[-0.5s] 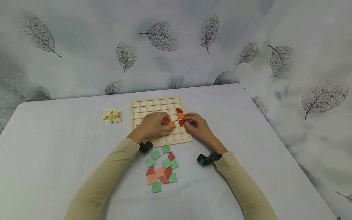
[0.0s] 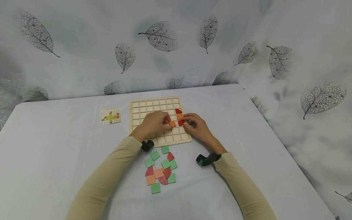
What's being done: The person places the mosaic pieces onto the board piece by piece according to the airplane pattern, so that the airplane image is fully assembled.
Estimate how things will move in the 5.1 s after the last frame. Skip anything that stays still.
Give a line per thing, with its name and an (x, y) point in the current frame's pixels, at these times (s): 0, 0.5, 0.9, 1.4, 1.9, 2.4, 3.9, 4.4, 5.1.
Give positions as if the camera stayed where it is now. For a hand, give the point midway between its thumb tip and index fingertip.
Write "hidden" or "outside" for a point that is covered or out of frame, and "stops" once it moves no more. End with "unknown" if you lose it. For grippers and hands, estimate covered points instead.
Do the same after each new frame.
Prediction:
left hand: (172, 125) (173, 126) (174, 125) (173, 124) (169, 129) (165, 133) (160, 167) (160, 173) (159, 170)

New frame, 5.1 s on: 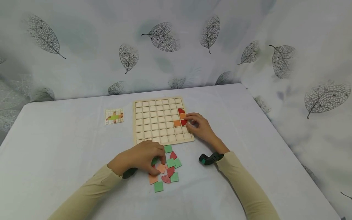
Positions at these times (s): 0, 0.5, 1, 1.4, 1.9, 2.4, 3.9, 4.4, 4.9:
orange square tile: (162, 168) (162, 164) (163, 160) (166, 155) (171, 146) (173, 135) (173, 118) (174, 116) (176, 117)
left hand: (162, 169) (162, 164) (163, 161) (166, 156) (172, 147) (174, 136) (175, 118) stops

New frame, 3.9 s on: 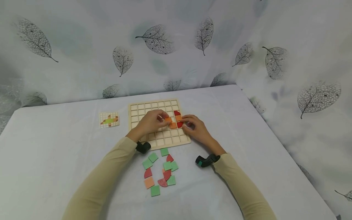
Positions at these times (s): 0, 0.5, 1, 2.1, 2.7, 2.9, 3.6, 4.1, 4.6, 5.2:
left hand: (171, 121) (173, 119) (173, 120) (171, 122) (170, 129) (170, 133) (169, 144) (167, 152) (166, 153) (166, 155)

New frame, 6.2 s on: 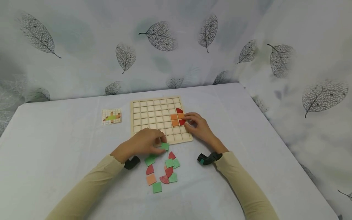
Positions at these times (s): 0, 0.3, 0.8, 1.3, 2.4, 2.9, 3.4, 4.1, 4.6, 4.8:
green square tile: (165, 147) (166, 142) (167, 132) (166, 124) (165, 117) stops
left hand: (166, 148) (167, 144) (169, 135) (168, 126) (168, 119) (168, 118) (167, 119) (166, 126) (167, 133) (169, 137)

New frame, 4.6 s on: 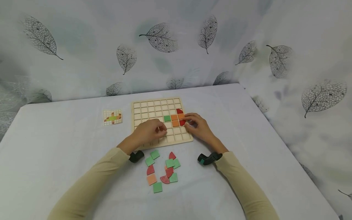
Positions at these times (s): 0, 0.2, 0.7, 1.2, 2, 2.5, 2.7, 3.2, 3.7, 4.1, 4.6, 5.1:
green square tile: (170, 163) (170, 163) (170, 163) (170, 163) (169, 160) (170, 153) (170, 150) (170, 139) (167, 132) (167, 127) (168, 126) (168, 124)
left hand: (167, 133) (169, 137) (171, 152) (171, 163) (170, 161) (170, 154) (170, 152) (170, 140) (168, 133) (168, 129) (168, 128) (168, 126)

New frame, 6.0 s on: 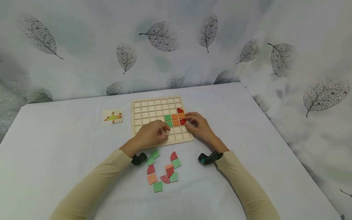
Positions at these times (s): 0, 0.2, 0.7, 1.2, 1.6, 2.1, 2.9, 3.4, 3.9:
red quarter-circle tile: (174, 156) (174, 156) (174, 156) (174, 156) (174, 156) (174, 156) (171, 158) (168, 162) (167, 161)
left hand: (170, 134) (171, 136) (175, 142) (179, 159) (179, 164) (177, 165) (175, 163) (175, 162) (174, 156)

